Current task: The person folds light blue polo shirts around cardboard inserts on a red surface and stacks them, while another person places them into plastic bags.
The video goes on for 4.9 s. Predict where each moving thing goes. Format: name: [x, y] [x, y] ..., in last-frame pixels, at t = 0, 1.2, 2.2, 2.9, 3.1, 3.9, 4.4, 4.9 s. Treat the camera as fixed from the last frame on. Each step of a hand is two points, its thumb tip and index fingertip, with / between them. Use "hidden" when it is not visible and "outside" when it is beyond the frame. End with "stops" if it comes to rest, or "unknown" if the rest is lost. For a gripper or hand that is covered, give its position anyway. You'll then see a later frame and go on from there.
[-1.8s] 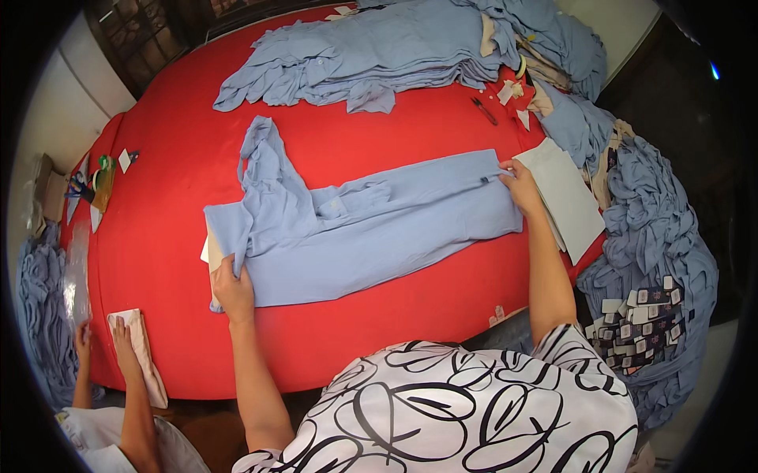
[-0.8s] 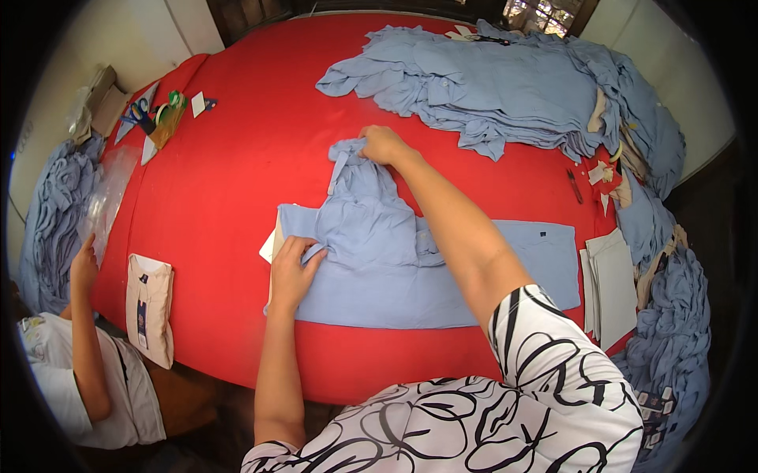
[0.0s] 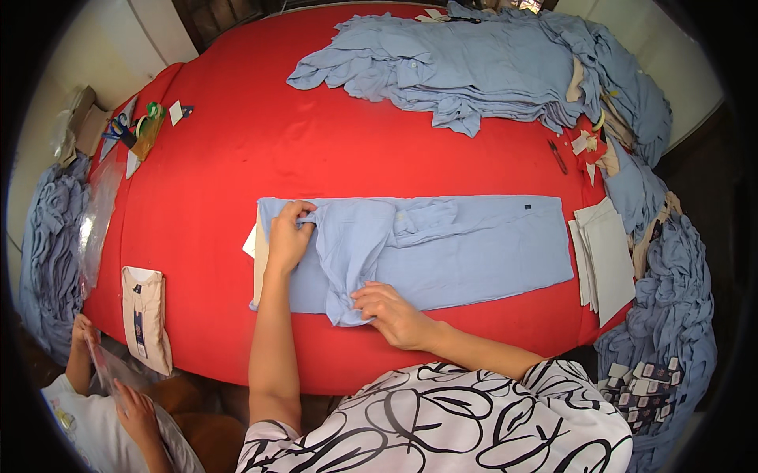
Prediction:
light blue polo shirt: [403, 252] [411, 253] [380, 250] [381, 250] [358, 257] [353, 261] [401, 231] [408, 241]
left hand: [310, 225]/[311, 204] [394, 266]/[381, 235] [407, 270]/[411, 251] [465, 281]/[457, 255] [464, 248]/[451, 230] [313, 278]/[298, 279] [344, 272]/[332, 271] [357, 295]/[349, 292]
right hand: [371, 319]/[362, 315] [539, 242]/[549, 230] [405, 308]/[413, 301] [493, 266]/[498, 267] [469, 295]/[461, 288] [365, 231]/[375, 193] [369, 300]/[355, 265] [463, 296]/[462, 289]

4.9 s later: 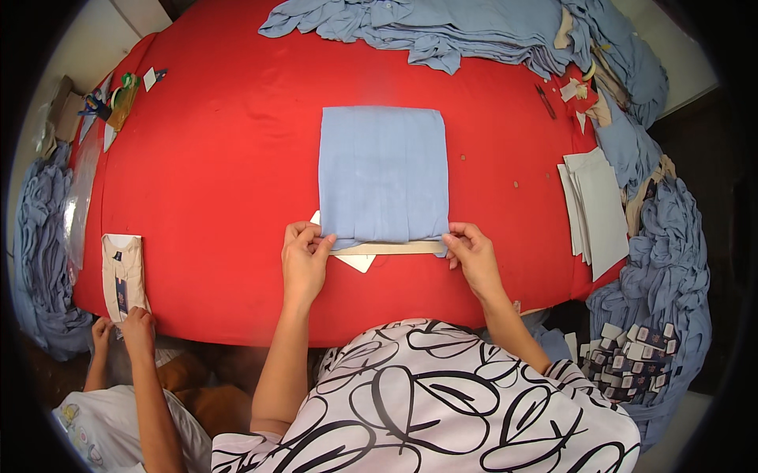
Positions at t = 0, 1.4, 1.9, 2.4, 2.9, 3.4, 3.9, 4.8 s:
light blue polo shirt: [384, 177] [392, 175] [377, 203] [375, 202] [375, 201] [375, 202] [376, 205] [168, 147]
navy and white hang tag: [355, 259] [360, 233] [381, 216] [379, 222] [393, 210] [385, 206] [388, 206] [154, 159]
left hand: [331, 236]/[323, 233] [302, 196]/[304, 175] [310, 132]/[309, 129] [315, 138]/[315, 136] [316, 136]/[316, 134] [316, 138]/[315, 137] [313, 137]/[314, 135] [135, 107]/[136, 109]
right hand: [445, 236]/[445, 229] [490, 207]/[494, 192] [415, 119]/[415, 120] [362, 227]/[364, 180] [401, 203]/[400, 164] [373, 197]/[384, 165] [426, 135]/[428, 117] [193, 86]/[198, 75]

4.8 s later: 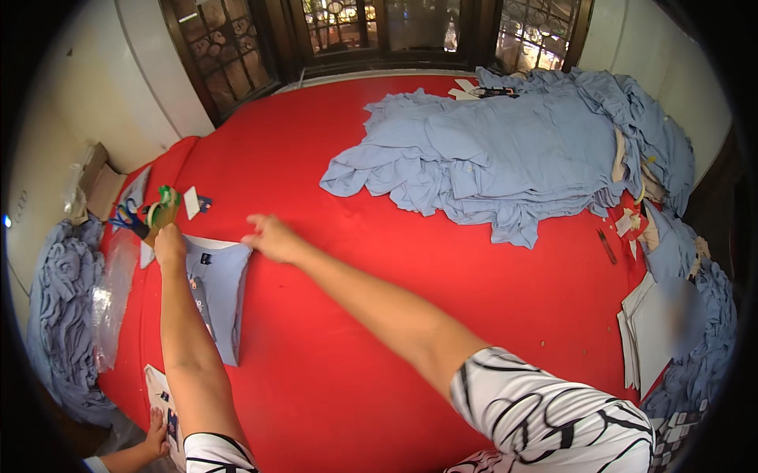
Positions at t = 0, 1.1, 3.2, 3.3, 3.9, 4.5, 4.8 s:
light blue polo shirt: [217, 293] [204, 310] stops
light blue polo shirt: [497, 148] [436, 400] [463, 301] [465, 299] [456, 319] stops
navy and white hang tag: [200, 302] [198, 314] [198, 314] [198, 314] [201, 303] [197, 304] [201, 328]
left hand: [173, 232]/[175, 233] [306, 446]/[300, 426] [393, 393]/[365, 369] [385, 392]/[358, 370] [237, 260]/[231, 258] [225, 256]/[223, 258] [236, 390]/[232, 396]
right hand: [245, 241]/[249, 222] [531, 386]/[536, 366] [554, 329]/[569, 302] [557, 333]/[573, 307] [567, 342]/[579, 318] stops

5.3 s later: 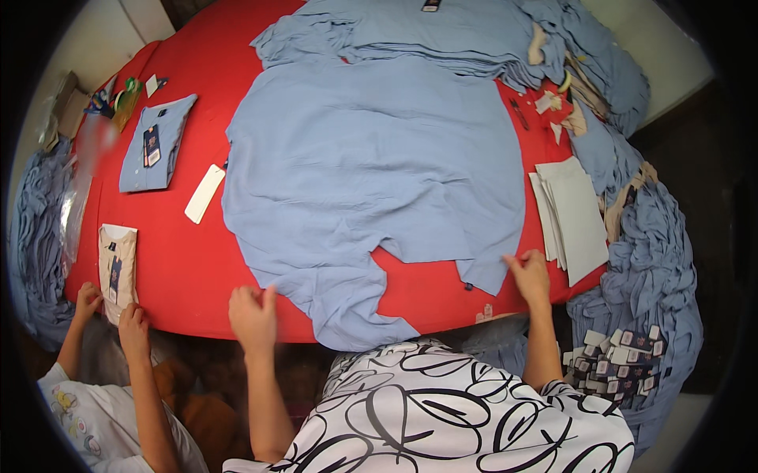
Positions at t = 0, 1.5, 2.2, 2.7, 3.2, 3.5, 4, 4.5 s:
cardboard insert sheet: [573, 215] [573, 215] [580, 213] [586, 220] [578, 204] [331, 188] [292, 209] [288, 208]
left hand: [273, 282]/[257, 287] [260, 212]/[244, 192] [203, 328]/[179, 333] [246, 240]/[230, 219] [233, 235]/[222, 214] [221, 232]/[212, 217] [198, 235]/[197, 221] [258, 224]/[250, 205]
right hand: [508, 261]/[527, 261] [552, 233]/[575, 220] [564, 247]/[575, 224] [566, 225]/[572, 219] [566, 201]/[571, 197] [388, 131]/[380, 118] [291, 157]/[289, 152] [296, 156]/[291, 153]

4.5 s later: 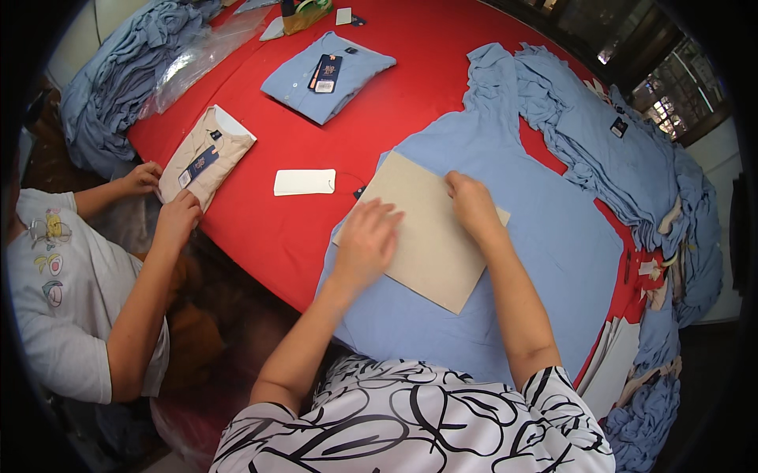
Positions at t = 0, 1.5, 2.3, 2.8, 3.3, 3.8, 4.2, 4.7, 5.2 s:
light blue polo shirt: [486, 254] [465, 295] [459, 294] [463, 298] [462, 291] [463, 292] [462, 292] [470, 256] [470, 258]
cardboard insert sheet: [420, 231] [448, 293] [448, 293] [448, 293] [448, 293] [448, 293] [448, 293] hidden hidden
left hand: [392, 232]/[396, 209] [385, 236]/[408, 215] [365, 235]/[403, 209] [382, 239]/[399, 207] [378, 239]/[395, 229] [398, 250]/[396, 225] [398, 255]/[392, 226] [389, 223]/[377, 204] [385, 212]/[381, 199]
right hand: [454, 189]/[451, 183] [542, 246]/[538, 224] [593, 314]/[603, 304] [575, 365]/[579, 352] [559, 337]/[573, 326] [535, 298]/[543, 281] [385, 373]/[382, 357] [512, 279]/[523, 267] [580, 351]/[581, 349]

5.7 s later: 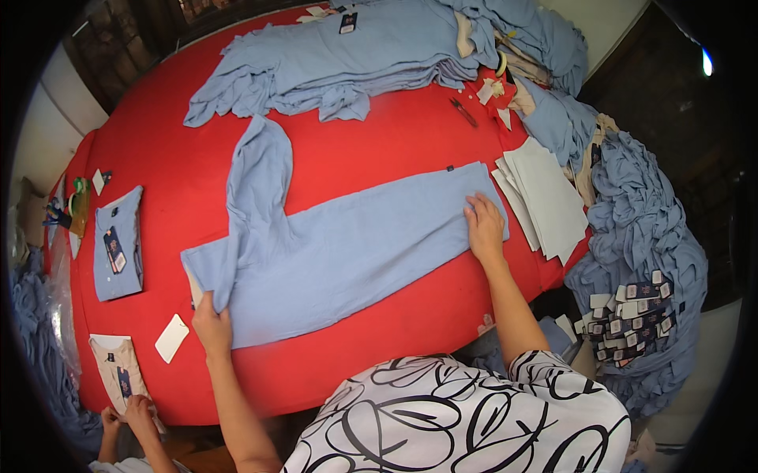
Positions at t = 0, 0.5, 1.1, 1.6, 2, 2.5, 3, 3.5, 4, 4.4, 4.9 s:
light blue polo shirt: [343, 254] [340, 253] [348, 258] [333, 254] [310, 260] [313, 261] [345, 251] [344, 255] [302, 268] [279, 278] [252, 284]
left hand: [219, 301]/[212, 290] [220, 300]/[213, 293] [222, 300]/[214, 293] [227, 297]/[217, 290] [230, 290]/[221, 286] [224, 287]/[217, 284] [259, 289]/[252, 268] [359, 287]/[356, 260] [321, 277]/[321, 262] [378, 235]/[355, 218] [202, 291]/[186, 288]
right hand: [473, 207]/[478, 192] [480, 212]/[480, 196] [430, 183]/[430, 186] [292, 340]/[293, 340] [243, 172]/[226, 165] [395, 218]/[384, 204] [491, 220]/[508, 204] [480, 205]/[492, 195] [429, 220]/[435, 211] [398, 260]/[383, 247] [360, 262]/[347, 255]

